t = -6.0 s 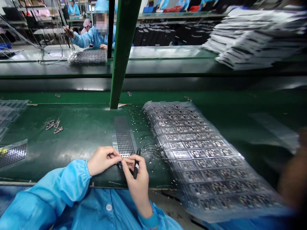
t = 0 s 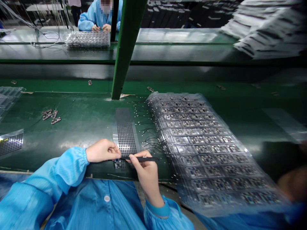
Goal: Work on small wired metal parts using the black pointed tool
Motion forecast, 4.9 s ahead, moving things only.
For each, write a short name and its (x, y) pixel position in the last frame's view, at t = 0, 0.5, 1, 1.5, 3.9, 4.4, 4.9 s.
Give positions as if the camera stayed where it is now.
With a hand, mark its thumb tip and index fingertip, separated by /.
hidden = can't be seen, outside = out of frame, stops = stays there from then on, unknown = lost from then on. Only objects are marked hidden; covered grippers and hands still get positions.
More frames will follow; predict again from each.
black pointed tweezers: (140, 159) (142, 158) (135, 156) (134, 155) hidden (135, 160) (141, 158)
small wired circuit board: (118, 164) (118, 160) (118, 161) (116, 161) (62, 78) stops
small wired circuit board: hidden hidden hidden hidden hidden (76, 140) (100, 133)
bunch of small wired circuit boards: (51, 116) (51, 116) (51, 116) (51, 116) (72, 140) (71, 133) (72, 129)
left hand: (120, 157)/(120, 157) (119, 154)/(118, 154) (120, 156)/(121, 157) (118, 158)/(120, 150) (84, 140)/(80, 124) (77, 143)/(78, 136) (96, 134)/(98, 136)
right hand: (130, 154)/(134, 158) (136, 152)/(136, 155) (121, 157)/(125, 155) (122, 156)/(125, 154) unknown

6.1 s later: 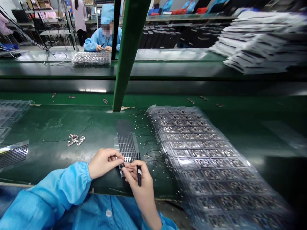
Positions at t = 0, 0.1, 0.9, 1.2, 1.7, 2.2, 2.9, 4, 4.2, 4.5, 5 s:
black pointed tweezers: (139, 169) (139, 170) (139, 169) (140, 170) (137, 172) (155, 181) (148, 180) (148, 177) stops
small wired circuit board: (122, 169) (122, 170) (123, 169) (123, 172) (120, 173) (119, 167) (124, 185) (122, 179) stops
left hand: (122, 160)/(122, 163) (122, 160)/(122, 163) (122, 160)/(122, 162) (123, 164)/(124, 163) (122, 166)/(123, 166) (121, 160)/(119, 162) (126, 180)/(125, 182) (124, 172)/(122, 173) stops
right hand: (125, 168)/(130, 167) (124, 168)/(130, 167) (125, 166)/(131, 166) (125, 167)/(130, 164) (125, 169)/(127, 167) (148, 175)/(140, 169) (136, 175)/(141, 181) (138, 170)/(141, 175) (137, 170)/(140, 176) stops

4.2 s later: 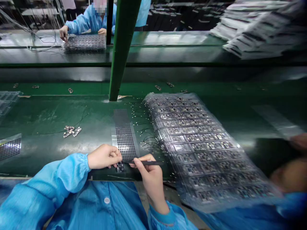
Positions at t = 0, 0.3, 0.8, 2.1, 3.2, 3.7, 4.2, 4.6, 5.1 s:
black pointed tweezers: (144, 163) (143, 163) (143, 162) (148, 163) (138, 159) (136, 161) (139, 157) stops
small wired circuit board: (119, 167) (120, 167) (120, 166) (120, 162) (120, 160) (119, 162) (83, 86) (55, 77) (55, 77)
left hand: (122, 159)/(119, 161) (122, 160)/(120, 161) (123, 160)/(120, 161) (122, 156)/(120, 158) (121, 155)/(124, 154) (121, 156)/(125, 154) (85, 91)/(83, 89) (76, 121)/(77, 121) (77, 132)/(76, 134)
right hand: (134, 157)/(137, 162) (133, 158)/(136, 163) (133, 158)/(135, 163) (142, 156)/(136, 151) (125, 157)/(128, 153) (124, 157)/(127, 154) (139, 154)/(133, 144) (128, 154)/(126, 149) unknown

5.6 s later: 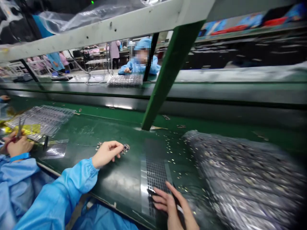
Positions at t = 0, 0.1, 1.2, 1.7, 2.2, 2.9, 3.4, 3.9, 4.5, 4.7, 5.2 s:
black pointed tweezers: (177, 206) (177, 204) (175, 204) (173, 203) (175, 203) (173, 201) (194, 226) (190, 229) (188, 228) (187, 226) (186, 225)
small wired circuit board: (125, 149) (134, 158) (151, 193) (150, 192) (151, 191) (150, 194) (147, 200) (150, 212) stops
left hand: (124, 147)/(124, 151) (134, 155)/(131, 159) (153, 183)/(153, 184) (154, 184)/(153, 186) (151, 183)/(151, 184) (153, 186)/(151, 189) (151, 191)/(148, 194) (155, 206)/(156, 210) stops
right hand: (167, 192)/(166, 182) (165, 192)/(165, 182) (156, 192)/(162, 191) (155, 191)/(160, 191) (157, 191)/(162, 190) (155, 191)/(161, 189) (182, 210)/(171, 200) (171, 214)/(172, 223) (168, 211)/(171, 222) stops

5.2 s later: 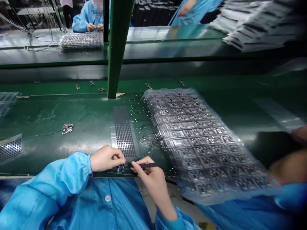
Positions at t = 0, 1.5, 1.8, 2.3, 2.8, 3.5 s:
black pointed tweezers: (144, 165) (139, 156) (139, 156) (139, 156) (139, 157) (134, 154)
small wired circuit board: (120, 169) (117, 161) (117, 162) (117, 162) (117, 161) (118, 159)
left hand: (124, 161)/(125, 164) (120, 152)/(117, 155) (120, 152)/(117, 155) (121, 154)/(118, 156) (119, 154)/(117, 156) (120, 153)/(120, 156)
right hand: (133, 162)/(135, 167) (130, 152)/(131, 156) (129, 152)/(132, 157) (129, 151)/(131, 156) (131, 151)/(132, 157) (122, 154)/(124, 153)

